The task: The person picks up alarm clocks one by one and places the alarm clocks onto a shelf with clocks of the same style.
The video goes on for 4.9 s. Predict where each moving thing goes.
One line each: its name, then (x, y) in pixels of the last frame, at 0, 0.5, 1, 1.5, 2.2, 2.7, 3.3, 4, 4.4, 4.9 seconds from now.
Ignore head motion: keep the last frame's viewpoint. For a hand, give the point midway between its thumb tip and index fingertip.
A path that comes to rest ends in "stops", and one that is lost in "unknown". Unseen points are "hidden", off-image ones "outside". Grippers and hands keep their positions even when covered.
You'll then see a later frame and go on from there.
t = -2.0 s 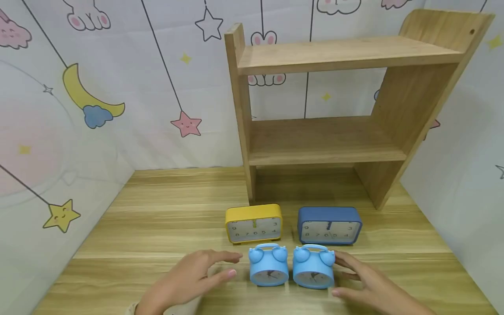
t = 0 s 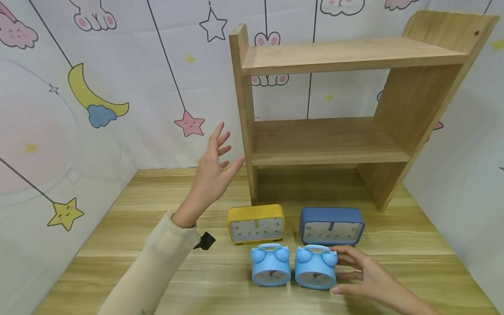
light blue twin-bell alarm clock: (316, 270) (316, 270) (316, 270) (316, 270) (316, 269) (317, 268) (319, 267) (319, 254) (326, 236) (331, 216)
left hand: (231, 140) (239, 126) (243, 109) (241, 103) stops
right hand: (325, 265) (324, 265) (322, 266) (322, 264) (320, 265) (321, 263) (325, 261) (326, 250) (334, 232) (341, 214)

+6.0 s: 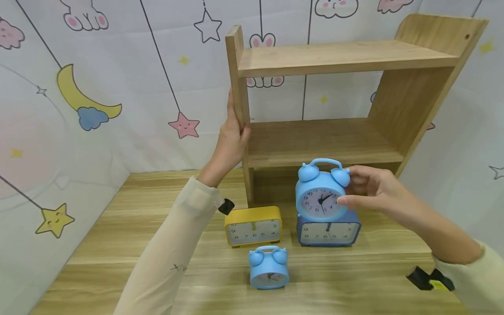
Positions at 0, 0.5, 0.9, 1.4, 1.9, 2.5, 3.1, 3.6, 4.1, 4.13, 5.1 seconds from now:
light blue twin-bell alarm clock: (322, 193) (316, 175) (315, 160) (310, 145) (307, 124) (294, 86) (284, 51) (278, 29) stops
right hand: (332, 190) (326, 170) (329, 154) (326, 136) (321, 112) (308, 76) (301, 38) (292, 13) (291, 15) stops

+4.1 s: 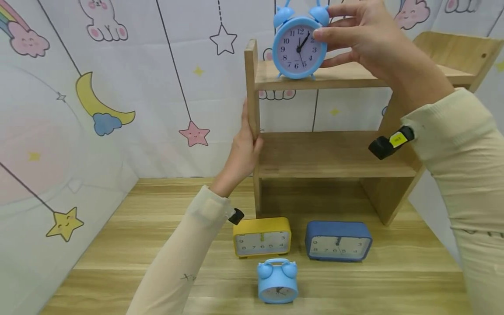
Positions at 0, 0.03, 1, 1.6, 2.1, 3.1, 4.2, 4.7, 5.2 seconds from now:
right hand: (309, 33) (310, 33) (305, 31) (327, 36) (349, 44) (349, 136) (317, 228) (296, 256) (281, 268)

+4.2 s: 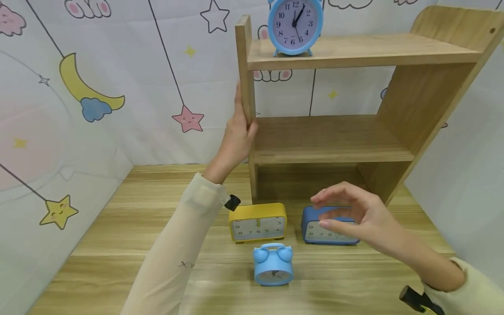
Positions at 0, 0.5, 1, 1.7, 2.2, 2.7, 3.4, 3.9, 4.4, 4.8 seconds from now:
light blue twin-bell alarm clock: (273, 266) (273, 266) (273, 266) (275, 266) (275, 267) (276, 266) (278, 269) (285, 269) (298, 264) (305, 257)
right hand: (315, 213) (294, 241) (279, 253) (278, 260) (278, 262) (279, 260) (281, 260) (289, 261) (304, 255) (312, 248)

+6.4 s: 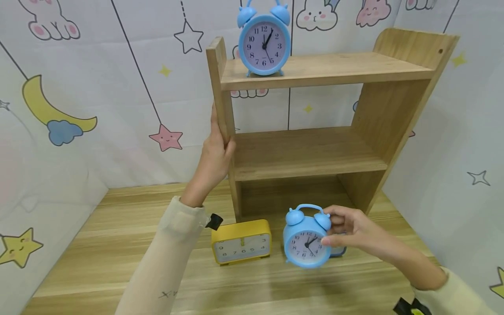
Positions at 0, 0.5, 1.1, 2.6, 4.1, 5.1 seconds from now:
light blue twin-bell alarm clock: (307, 239) (314, 228) (317, 221) (328, 205) (335, 191) (336, 185)
right hand: (315, 229) (321, 219) (326, 211) (337, 194) (344, 182) (345, 176)

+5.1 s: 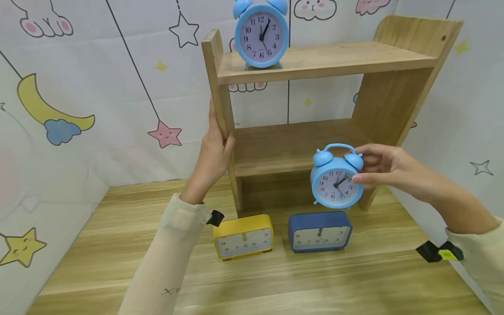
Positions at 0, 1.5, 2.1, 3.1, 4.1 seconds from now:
light blue twin-bell alarm clock: (337, 179) (346, 159) (354, 141) (364, 108) (379, 63)
right hand: (346, 170) (355, 150) (368, 130) (381, 97) (399, 48)

